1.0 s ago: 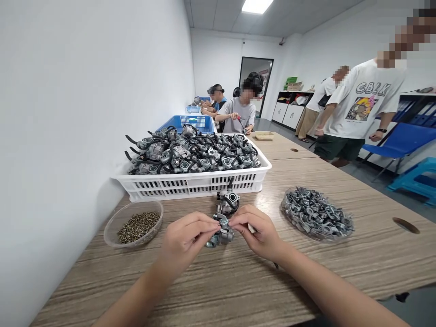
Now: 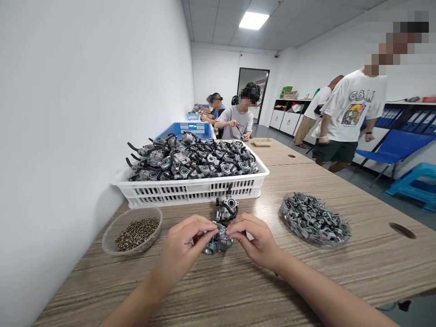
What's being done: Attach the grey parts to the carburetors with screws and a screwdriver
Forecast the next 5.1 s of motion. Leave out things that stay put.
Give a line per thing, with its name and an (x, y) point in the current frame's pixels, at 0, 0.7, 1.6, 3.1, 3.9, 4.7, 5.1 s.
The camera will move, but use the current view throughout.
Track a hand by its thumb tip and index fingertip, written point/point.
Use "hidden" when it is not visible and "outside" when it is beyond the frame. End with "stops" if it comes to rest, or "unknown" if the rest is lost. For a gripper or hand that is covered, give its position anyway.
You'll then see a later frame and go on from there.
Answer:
right hand: (233, 232)/(227, 235) (236, 232)/(229, 235) (236, 233)/(229, 237) (232, 231)/(229, 230) (228, 242)/(231, 241) (224, 247)/(222, 228) (225, 245)/(222, 231)

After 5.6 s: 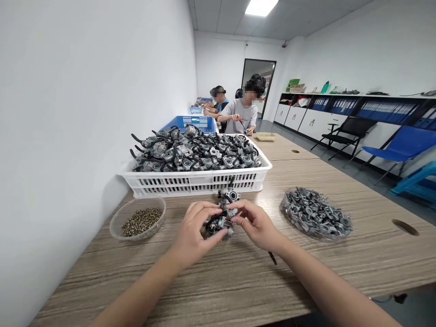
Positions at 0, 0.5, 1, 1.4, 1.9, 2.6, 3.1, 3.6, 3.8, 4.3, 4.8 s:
grey metal cover part: (231, 215) (228, 219) (226, 220) (218, 222) (221, 221) (222, 220) (221, 220) (221, 221) (220, 220) (219, 222) (216, 221)
left hand: (225, 229)/(223, 212) (226, 241)/(221, 214) (230, 239)/(218, 214) (226, 240)/(216, 214) (228, 240)/(217, 213) (226, 240)/(217, 213) (227, 240)/(216, 212) (227, 240)/(216, 213) (227, 237)/(213, 213) (227, 239)/(212, 215) (224, 238)/(210, 215)
right hand: (232, 217)/(227, 208) (231, 220)/(225, 213) (229, 223)/(222, 216) (222, 226)/(214, 222) (224, 226)/(217, 223) (225, 227)/(217, 222) (226, 227)/(218, 221) (227, 227)/(217, 222) (226, 225)/(216, 220) (225, 223)/(216, 222) (223, 225)/(216, 226)

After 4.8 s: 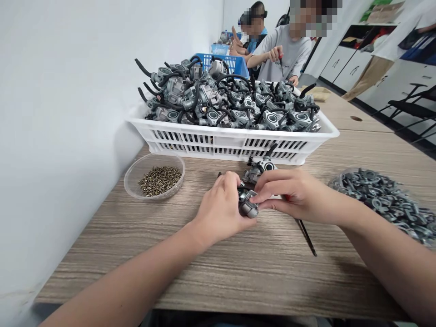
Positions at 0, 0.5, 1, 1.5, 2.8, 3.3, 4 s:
grey metal cover part: (251, 199) (248, 199) (255, 202) (260, 204) stops
red-handled screwdriver: (299, 221) (299, 221) (299, 221) (299, 221) hidden (315, 172) (317, 168)
left hand: (253, 215)/(239, 187) (249, 211)/(239, 191) (255, 216)/(250, 199) (256, 207)/(258, 202) (254, 205)/(252, 207) stops
right hand: (261, 206)/(252, 205) (257, 209)/(251, 203) (262, 211)/(263, 208) (267, 213)/(270, 211) (399, 127)/(335, 114) (319, 149)/(327, 137) (313, 155)/(315, 156)

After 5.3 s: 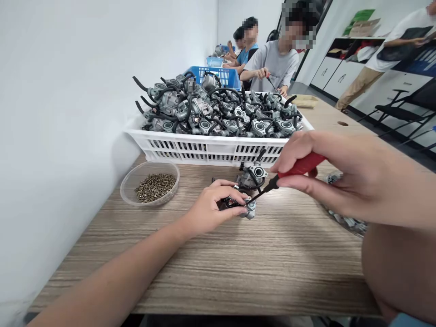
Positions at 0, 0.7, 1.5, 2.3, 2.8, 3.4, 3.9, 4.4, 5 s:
red-handled screwdriver: (281, 178) (282, 180) (283, 177) (280, 166) (283, 167) (288, 175) (290, 176) (293, 173) (290, 177)
right hand: (278, 183)/(280, 176) (281, 199)/(279, 178) (283, 184)/(280, 171) (273, 171)/(277, 156) (282, 175)/(280, 161) (275, 178)/(286, 175) (278, 180)/(290, 177) (274, 176)/(293, 172) (274, 177)/(290, 174)

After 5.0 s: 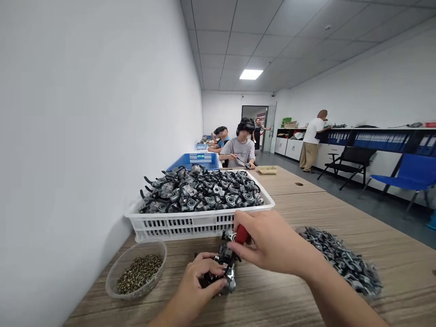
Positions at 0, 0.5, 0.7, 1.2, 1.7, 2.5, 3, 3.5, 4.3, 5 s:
red-handled screwdriver: (238, 242) (239, 242) (239, 245) (240, 239) (236, 236) (240, 236) (237, 236) (239, 237) (231, 240) (246, 236)
left hand: (227, 280)/(221, 280) (226, 280)/(223, 275) (226, 282)/(222, 278) (226, 283)/(225, 275) (227, 282)/(226, 274) (227, 281)/(226, 275) (227, 282)/(226, 275) (227, 282)/(226, 274) (230, 290)/(230, 270) (230, 288)/(234, 274)
right hand: (233, 243)/(242, 239) (237, 245)/(239, 239) (238, 248)/(238, 247) (231, 241)/(243, 238) (231, 243)/(235, 233) (229, 237)/(240, 234) (231, 241)/(235, 233) (233, 245)/(237, 235) (225, 242)/(229, 237) (242, 238)/(243, 231)

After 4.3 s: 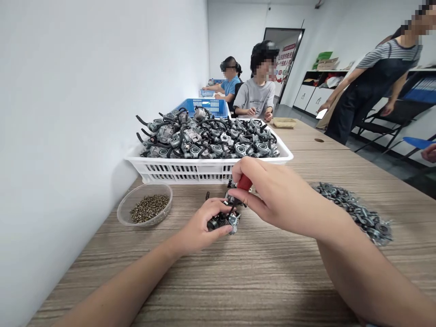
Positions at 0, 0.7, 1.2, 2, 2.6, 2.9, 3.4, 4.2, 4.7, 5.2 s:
red-handled screwdriver: (241, 189) (261, 187) (254, 187) (254, 189) (257, 189) (257, 190) (260, 193) (259, 192) (259, 193) (262, 190)
left hand: (233, 229)/(235, 214) (234, 228)/(239, 217) (233, 227)/(239, 217) (234, 227)/(238, 218) (232, 227)/(234, 212) (231, 227)/(231, 214) (231, 227)/(231, 214) (228, 216)/(233, 215) stops
right hand: (233, 191)/(239, 186) (256, 188)/(259, 181) (248, 190)/(251, 185) (252, 195)/(251, 190) (251, 196)/(249, 189) (252, 198)/(253, 187) (255, 199)/(256, 195) (257, 200)/(254, 194) (251, 200)/(258, 195) (253, 199)/(261, 190)

